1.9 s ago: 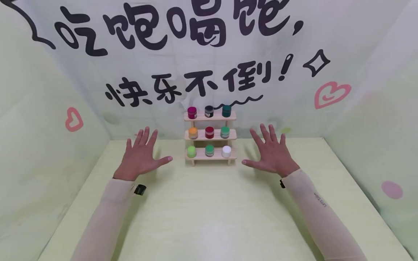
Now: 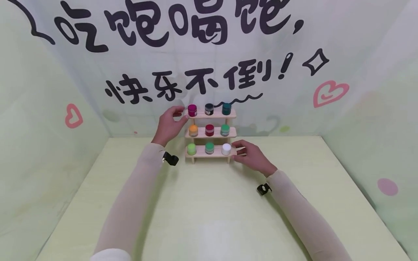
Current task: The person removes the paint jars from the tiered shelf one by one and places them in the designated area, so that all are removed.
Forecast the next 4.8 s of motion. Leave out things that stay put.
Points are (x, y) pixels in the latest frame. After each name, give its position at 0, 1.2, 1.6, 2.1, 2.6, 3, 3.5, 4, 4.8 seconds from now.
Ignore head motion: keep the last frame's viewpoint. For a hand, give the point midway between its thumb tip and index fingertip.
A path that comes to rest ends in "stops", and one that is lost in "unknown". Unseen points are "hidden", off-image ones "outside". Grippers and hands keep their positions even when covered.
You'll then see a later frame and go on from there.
magenta paint jar: (192, 110) (188, 110) (182, 112) (174, 119) (168, 130) (166, 137) (164, 147) (165, 151) (167, 151)
left hand: (187, 111) (189, 110) (183, 112) (174, 117) (169, 130) (167, 137) (165, 147) (165, 152) (163, 145)

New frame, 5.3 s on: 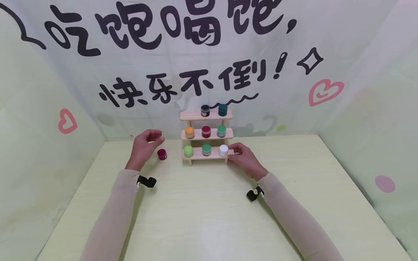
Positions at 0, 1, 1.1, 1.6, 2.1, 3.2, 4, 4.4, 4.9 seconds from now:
black paint jar: (205, 110) (205, 110) (205, 110) (205, 110) (205, 110) (193, 113) (176, 121) (169, 128) (159, 138)
left hand: (162, 135) (185, 114) (188, 113) (199, 109) (206, 108) (194, 112) (176, 120) (169, 125) (159, 137)

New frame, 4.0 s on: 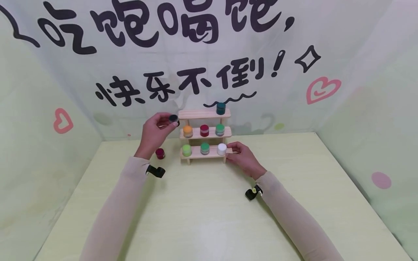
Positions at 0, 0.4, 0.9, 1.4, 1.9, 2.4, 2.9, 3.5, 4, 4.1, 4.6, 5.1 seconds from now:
black paint jar: (174, 120) (167, 127) (157, 138) (149, 145) (147, 149) (144, 154) stops
left hand: (174, 119) (167, 125) (157, 136) (148, 144) (147, 148) (144, 154) (144, 155) (138, 145) (155, 128) (160, 126) (180, 111) (201, 107)

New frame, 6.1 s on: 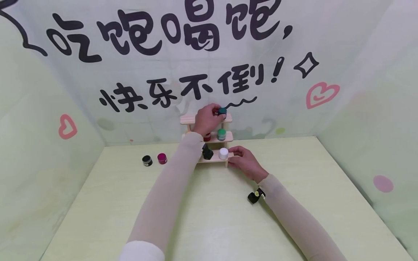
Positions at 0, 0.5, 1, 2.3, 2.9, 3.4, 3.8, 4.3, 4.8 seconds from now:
dark teal paint jar: (223, 112) (217, 114) (210, 117) (160, 141) (141, 151) (132, 159) (131, 161) stops
left hand: (224, 111) (219, 113) (212, 116) (160, 138) (141, 148) (133, 157) (131, 160) (131, 160) (128, 154)

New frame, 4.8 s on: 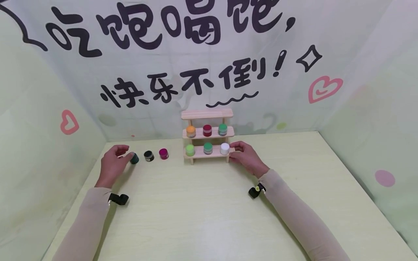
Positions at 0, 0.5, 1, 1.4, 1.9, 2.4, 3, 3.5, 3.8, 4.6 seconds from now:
orange paint jar: (191, 131) (191, 131) (191, 131) (191, 131) (191, 131) (191, 131) (190, 131) (185, 133) (180, 135) (167, 150)
left hand: (130, 150) (138, 142) (154, 136) (167, 132) (182, 129) (192, 129) (192, 130) (186, 132) (182, 135) (169, 149)

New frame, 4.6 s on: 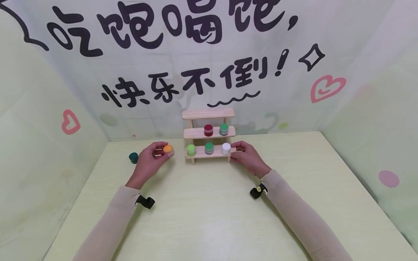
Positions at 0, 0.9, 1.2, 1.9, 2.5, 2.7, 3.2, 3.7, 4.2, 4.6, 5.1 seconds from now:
orange paint jar: (168, 150) (159, 164) stops
left hand: (170, 149) (161, 163) (162, 165) (162, 165) (166, 152) (169, 148) (184, 134) (200, 127) (209, 127) (212, 129) (208, 130)

